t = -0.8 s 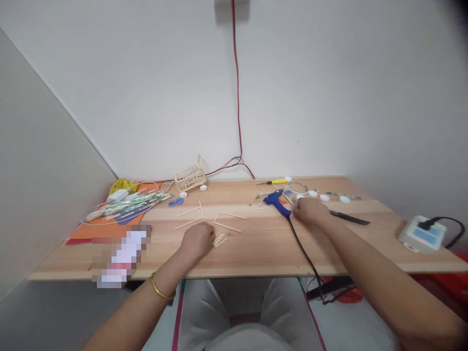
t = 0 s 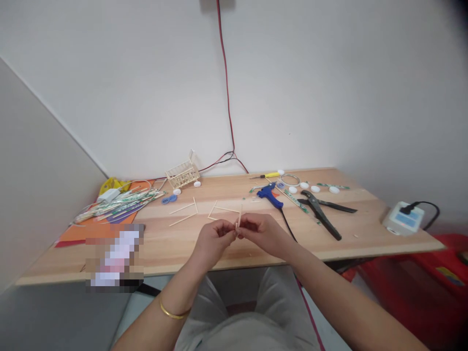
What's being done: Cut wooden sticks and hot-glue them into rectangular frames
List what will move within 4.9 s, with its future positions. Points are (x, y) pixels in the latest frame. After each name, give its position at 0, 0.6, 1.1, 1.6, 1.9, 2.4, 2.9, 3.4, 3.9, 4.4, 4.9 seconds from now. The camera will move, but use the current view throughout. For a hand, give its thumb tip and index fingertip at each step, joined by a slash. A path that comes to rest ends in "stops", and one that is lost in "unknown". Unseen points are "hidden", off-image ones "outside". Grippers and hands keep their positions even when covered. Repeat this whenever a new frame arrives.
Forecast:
wooden stick: (239, 218) (243, 232) (244, 234) (246, 236) (248, 232) (248, 230) (251, 230) (252, 234) (250, 236) (251, 235) (263, 232)
short wooden stick piece: (236, 226) (242, 235) (244, 235) (245, 235) (246, 236) hidden hidden hidden hidden hidden (259, 240)
left hand: (241, 232)/(238, 235) (242, 240)/(246, 240) (243, 242)/(245, 244) (244, 242)/(247, 240) (243, 242)/(248, 242) (242, 242)/(248, 241) (246, 243)/(253, 241) (246, 245)/(254, 245) (246, 248)/(252, 250) (246, 247)/(253, 249) (262, 247)/(264, 251)
right hand: (238, 231)/(238, 235) (245, 241)/(245, 244) (248, 243)/(247, 247) (249, 243)/(249, 247) (253, 245)/(249, 241) (247, 239)/(246, 241) (250, 239)/(251, 242) (251, 242)/(251, 245) (250, 244)/(250, 246) (251, 244)/(250, 247) (262, 246)/(261, 241)

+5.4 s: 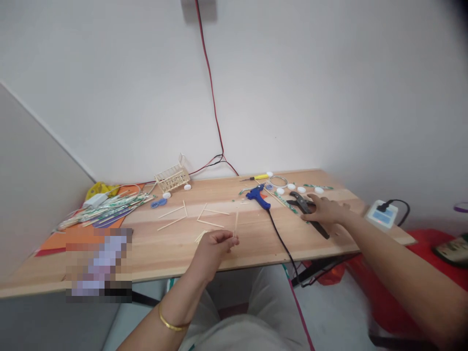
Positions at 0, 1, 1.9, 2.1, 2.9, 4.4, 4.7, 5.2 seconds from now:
black cutting pliers: (307, 209) (264, 256) (251, 257) (252, 255) (260, 277) (265, 272) (266, 273) (266, 259)
wooden stick: (236, 226) (239, 231) (245, 237) (246, 235) (252, 247) (252, 241) (252, 240) (252, 233)
left hand: (237, 240)/(238, 246) (224, 241)/(230, 236) (224, 245)/(231, 239) (225, 245)/(232, 238) (231, 259)/(236, 259) (235, 250)/(237, 250) (235, 249)/(236, 249) (239, 237)/(239, 239)
right hand: (301, 215)/(308, 200) (263, 274)/(260, 244) (252, 276)/(249, 254) (251, 275)/(250, 257) (251, 278)/(255, 292) (249, 254)/(259, 280) (250, 255)/(259, 281) (249, 245)/(261, 267)

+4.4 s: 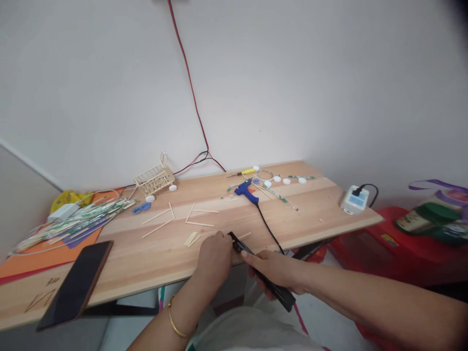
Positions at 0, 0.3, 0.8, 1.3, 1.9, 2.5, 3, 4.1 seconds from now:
black cutting pliers: (257, 267) (258, 268) (257, 254) (258, 245) (287, 199) (290, 197) (289, 208) (289, 208)
wooden stick: (243, 237) (243, 237) (243, 229) (243, 222) (246, 223) (246, 210) (244, 217) (238, 227)
left hand: (227, 248)/(228, 248) (226, 247)/(227, 247) (230, 235)/(230, 237) (230, 230)/(231, 230) (232, 217)/(232, 222) (246, 218)/(245, 224) (246, 226)/(246, 228) (217, 232)/(220, 231)
right hand: (241, 251)/(252, 276) (241, 253)/(252, 277) (240, 242)/(253, 262) (242, 236)/(259, 255) (278, 204)/(289, 208) (276, 200)/(275, 193) (245, 221)/(249, 226) (238, 232)/(238, 235)

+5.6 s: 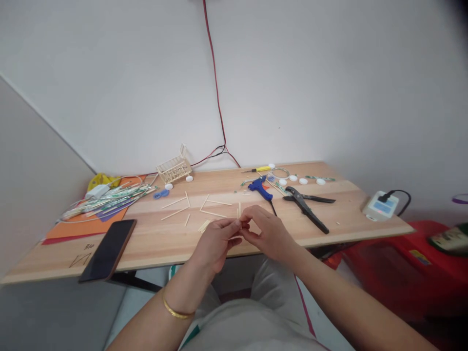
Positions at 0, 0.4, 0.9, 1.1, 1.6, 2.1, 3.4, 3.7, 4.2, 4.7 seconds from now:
wooden stick: (240, 212) (244, 215) (244, 227) (245, 226) (248, 223) (245, 223) (248, 223) (246, 225) (250, 227) (252, 225)
short wooden stick piece: (238, 214) hidden hidden hidden (245, 228) (243, 229) (245, 226) (245, 228) (245, 231) hidden
left hand: (244, 221)/(247, 225) (245, 223)/(251, 225) (240, 233)/(242, 222) (237, 234)/(241, 223) (248, 233)/(251, 237) (250, 240)/(250, 240) (249, 237)/(250, 231) (242, 233)/(243, 221) (246, 235)/(246, 221) (256, 237)/(254, 241)
right hand: (245, 228)/(244, 226) (244, 221)/(245, 224) (248, 231)/(244, 232) (248, 230)/(246, 234) (247, 229)/(249, 236) (242, 229)/(249, 235) (247, 232)/(247, 234) (245, 230)/(244, 230) (248, 231)/(246, 230) (250, 233)/(254, 237)

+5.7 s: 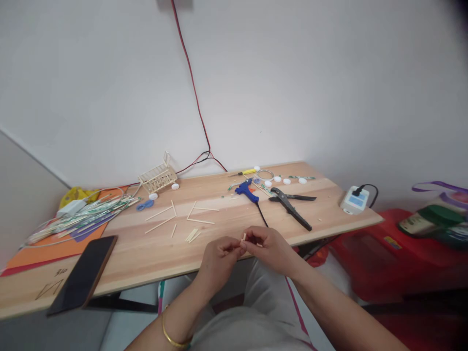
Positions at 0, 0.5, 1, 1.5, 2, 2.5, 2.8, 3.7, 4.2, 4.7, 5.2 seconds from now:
black cutting pliers: (289, 205) (289, 205) (286, 200) (302, 208) (242, 247) (239, 246) (240, 244) (250, 233) (249, 219) stops
wooden stick: (244, 238) (245, 233) (239, 233) (220, 227) (221, 233) (224, 230) (227, 230) hidden hidden hidden hidden
left hand: (247, 248)/(249, 251) (253, 245)/(254, 250) (243, 241)/(246, 248) (216, 235)/(220, 233) (213, 239)/(221, 230) (214, 238)/(221, 232) (216, 236)/(223, 231) (229, 231)/(231, 231) (231, 221)/(234, 219) (238, 221)/(239, 221) (238, 221)/(239, 220)
right hand: (243, 245)/(247, 249) (249, 255)/(248, 234) (280, 218)/(285, 194) (291, 214)/(290, 198) (253, 268)/(243, 232) (250, 267)/(238, 237) (248, 260)/(239, 242) (253, 245)/(258, 246) (253, 233)/(260, 237) (254, 235)/(266, 243) (246, 226)/(267, 239)

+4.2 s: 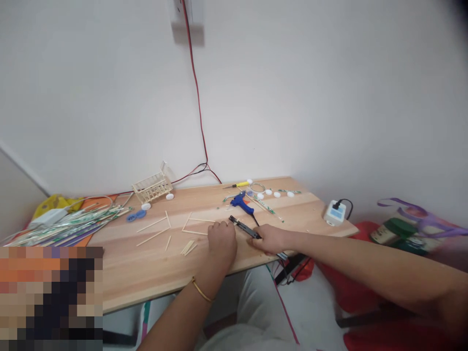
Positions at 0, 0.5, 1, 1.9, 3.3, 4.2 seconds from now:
black cutting pliers: (247, 229) (250, 233) (251, 229) (269, 215) (294, 207) (294, 207)
long wooden stick: (256, 201) (256, 201) (256, 201) hidden (261, 204) (247, 211)
left hand: (229, 231)/(230, 230) (235, 232)/(235, 232) (235, 232)/(235, 231) (231, 232)/(233, 231) (236, 229)/(232, 228) (165, 240)/(162, 247)
right hand: (250, 243)/(257, 247) (251, 246)/(262, 253) (244, 236)/(263, 249) (261, 224)/(273, 224) (268, 214)/(266, 216) (259, 233)/(263, 236)

